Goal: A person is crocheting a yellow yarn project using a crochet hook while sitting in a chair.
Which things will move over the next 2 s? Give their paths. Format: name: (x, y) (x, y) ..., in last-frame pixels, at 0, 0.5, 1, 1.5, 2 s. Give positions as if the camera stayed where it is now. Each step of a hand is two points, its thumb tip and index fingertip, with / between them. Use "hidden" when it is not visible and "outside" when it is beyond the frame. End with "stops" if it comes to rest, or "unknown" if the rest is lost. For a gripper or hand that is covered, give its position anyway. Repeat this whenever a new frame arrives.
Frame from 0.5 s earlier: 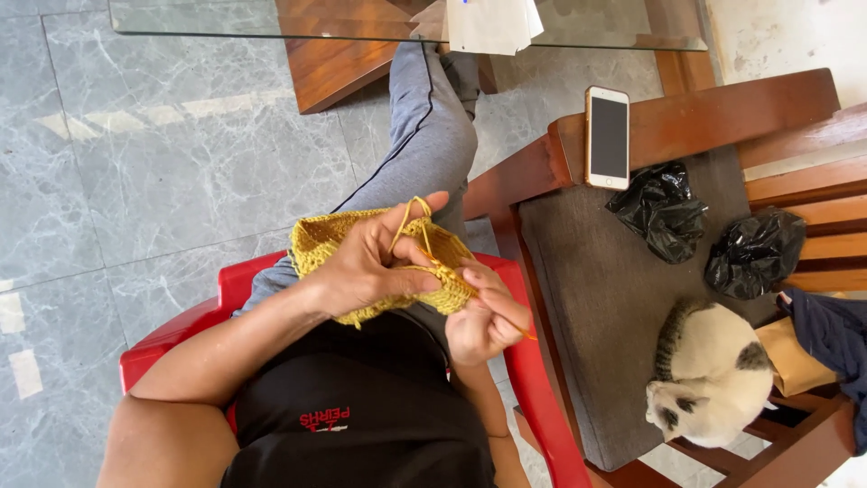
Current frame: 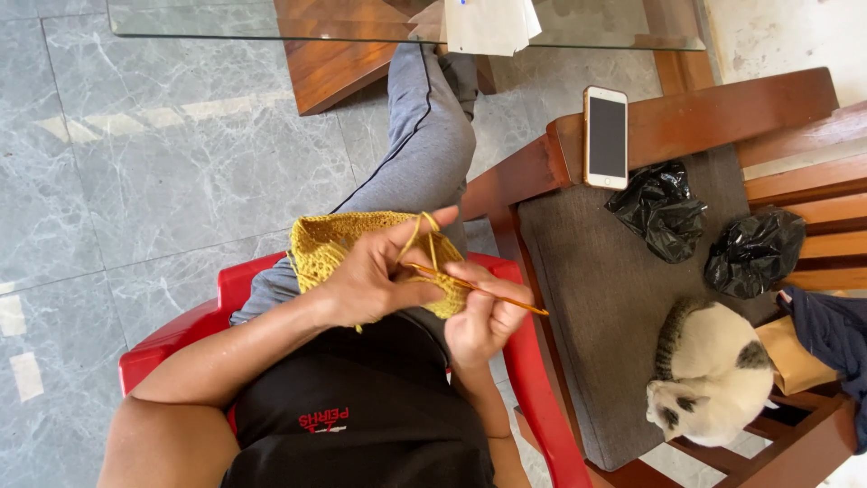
yellow crochet piece: (377, 260) (396, 268) (381, 258) (373, 262) (372, 258)
orange crochet hook: (477, 287) (496, 289) (475, 315) (492, 315) (479, 287)
left hand: (442, 300)/(453, 214) (404, 217)/(384, 235) (451, 295)/(421, 184) (421, 291)/(443, 199) (446, 299)/(454, 213)
right hand: (486, 290)/(487, 292) (510, 291)/(506, 292) (469, 306)/(478, 312) (495, 315)/(497, 316) (488, 287)/(488, 291)

